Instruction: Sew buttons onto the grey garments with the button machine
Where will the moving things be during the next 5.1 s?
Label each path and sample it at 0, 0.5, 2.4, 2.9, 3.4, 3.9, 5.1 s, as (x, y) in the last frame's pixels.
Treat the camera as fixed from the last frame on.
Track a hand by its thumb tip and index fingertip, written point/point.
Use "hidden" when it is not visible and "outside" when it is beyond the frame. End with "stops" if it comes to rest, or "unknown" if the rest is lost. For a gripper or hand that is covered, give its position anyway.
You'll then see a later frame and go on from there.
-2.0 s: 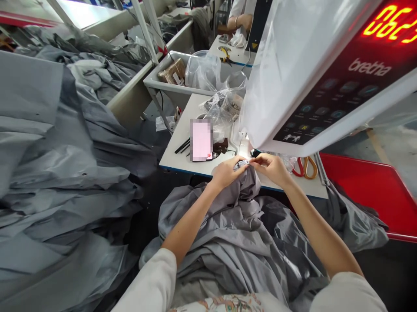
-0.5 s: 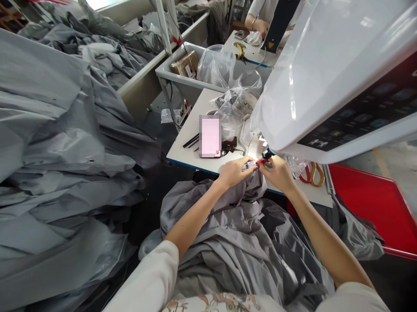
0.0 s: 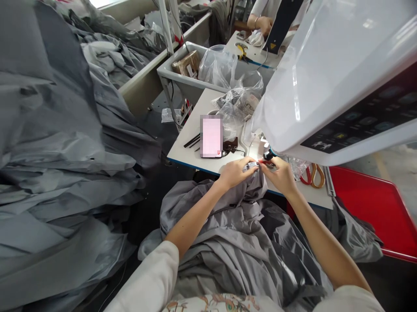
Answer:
grey garment: (242, 236) (241, 236) (230, 234) (236, 237) (235, 239) (235, 238) (240, 237)
left hand: (256, 168)/(256, 163) (254, 168)/(256, 164) (248, 169)/(248, 168) (256, 168)/(256, 163) stops
right hand: (261, 164)/(260, 163) (261, 170)/(253, 165) (235, 160)/(232, 161) (265, 166)/(262, 164) (262, 172)/(257, 165) (259, 164)/(258, 164) (283, 164)/(279, 167)

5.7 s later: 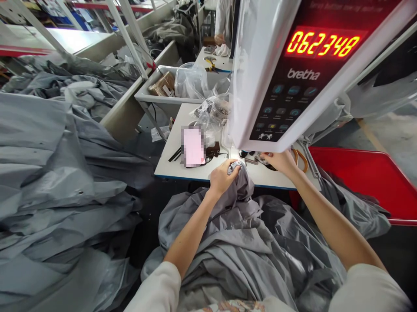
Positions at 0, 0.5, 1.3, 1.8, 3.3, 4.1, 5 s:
grey garment: (235, 238) (235, 239) (234, 239) (234, 239) (235, 238) (237, 237) (240, 232)
left hand: (238, 167)/(238, 162) (237, 167)/(237, 162) (238, 167)/(237, 162) (237, 167)/(237, 162) (238, 168)/(237, 161) (238, 168)/(236, 162) (231, 162)/(229, 162)
right hand: (263, 155)/(262, 156) (264, 155)/(265, 157) (242, 161)/(243, 164) (242, 161)/(243, 164) (246, 165)/(245, 163) (248, 163)/(246, 163) (250, 159)/(249, 163)

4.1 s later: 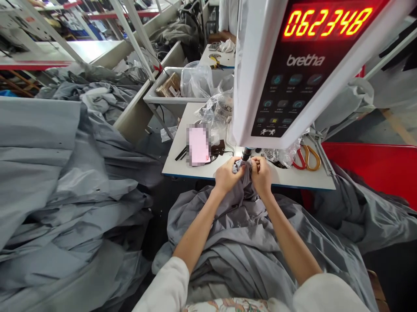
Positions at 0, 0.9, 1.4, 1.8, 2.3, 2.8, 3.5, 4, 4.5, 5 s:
grey garment: (242, 236) (245, 231) (245, 249) (252, 254) (256, 259) (258, 254) (250, 255) (265, 271) (261, 265) (264, 265)
left hand: (243, 166)/(241, 160) (235, 160)/(234, 160) (229, 189)/(230, 193) (224, 222)/(229, 225) (223, 229)/(227, 238) (223, 253)/(241, 248) (165, 242)/(171, 223) (232, 233)/(232, 231) (204, 200)/(204, 200) (264, 215)/(260, 211)
right hand: (253, 161)/(251, 161) (255, 157)/(255, 160) (248, 206)/(245, 196) (265, 223)/(270, 227) (274, 233)/(280, 249) (246, 252)/(241, 254) (264, 226)/(253, 220) (253, 255)/(247, 236) (278, 243)/(274, 235) (289, 270)/(278, 261)

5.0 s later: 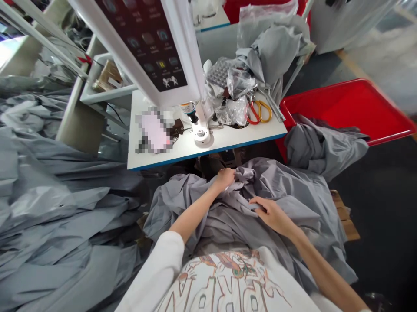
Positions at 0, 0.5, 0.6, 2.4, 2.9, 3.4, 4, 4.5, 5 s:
grey garment: (242, 212) (232, 215) (233, 216) (219, 206) (221, 209) (222, 209) (223, 208) (214, 207) (210, 197)
small metal snap button: hidden hidden hidden hidden hidden (235, 95) (198, 132) stops
left hand: (238, 175)/(236, 174) (159, 260)/(172, 256) (160, 253)/(172, 248) (210, 186)/(217, 189) (211, 186)/(216, 190) unknown
right hand: (258, 207)/(251, 205) (263, 186)/(258, 186) (262, 181)/(258, 182) unknown

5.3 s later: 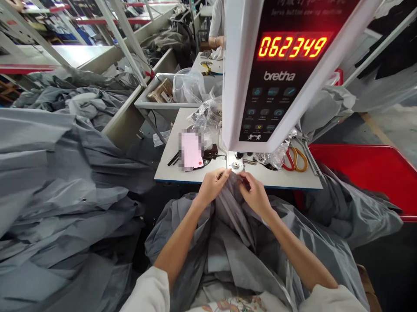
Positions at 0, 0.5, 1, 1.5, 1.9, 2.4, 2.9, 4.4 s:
grey garment: (236, 241) (237, 234) (236, 231) (238, 234) (239, 238) (239, 239) (241, 238) (247, 218)
left hand: (230, 170)/(220, 180) (229, 159)/(219, 170) (230, 162)/(226, 165) (231, 164)/(236, 163) (236, 168)/(236, 162) stops
right hand: (239, 182)/(236, 175) (239, 160)/(239, 162) (240, 160)/(239, 163) (263, 163)/(259, 161) (280, 158)/(274, 156) (279, 157)/(270, 157) (284, 160)/(285, 159) (236, 163)/(235, 164)

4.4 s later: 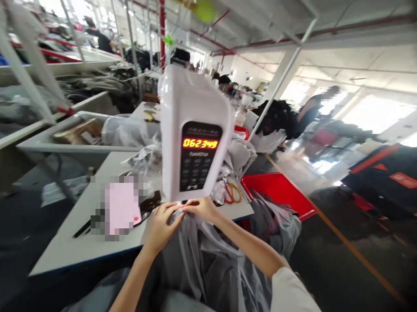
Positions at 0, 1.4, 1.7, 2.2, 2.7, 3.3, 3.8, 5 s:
grey garment: (199, 273) (183, 311) (183, 311) (184, 308) (184, 311) outside outside outside
right hand: (181, 209)/(182, 210) (193, 214)/(182, 211) (191, 209)/(186, 209) (184, 210)/(181, 210) (183, 210)/(179, 209) (182, 210)/(183, 209) (207, 194)/(205, 195) (205, 193)/(206, 194)

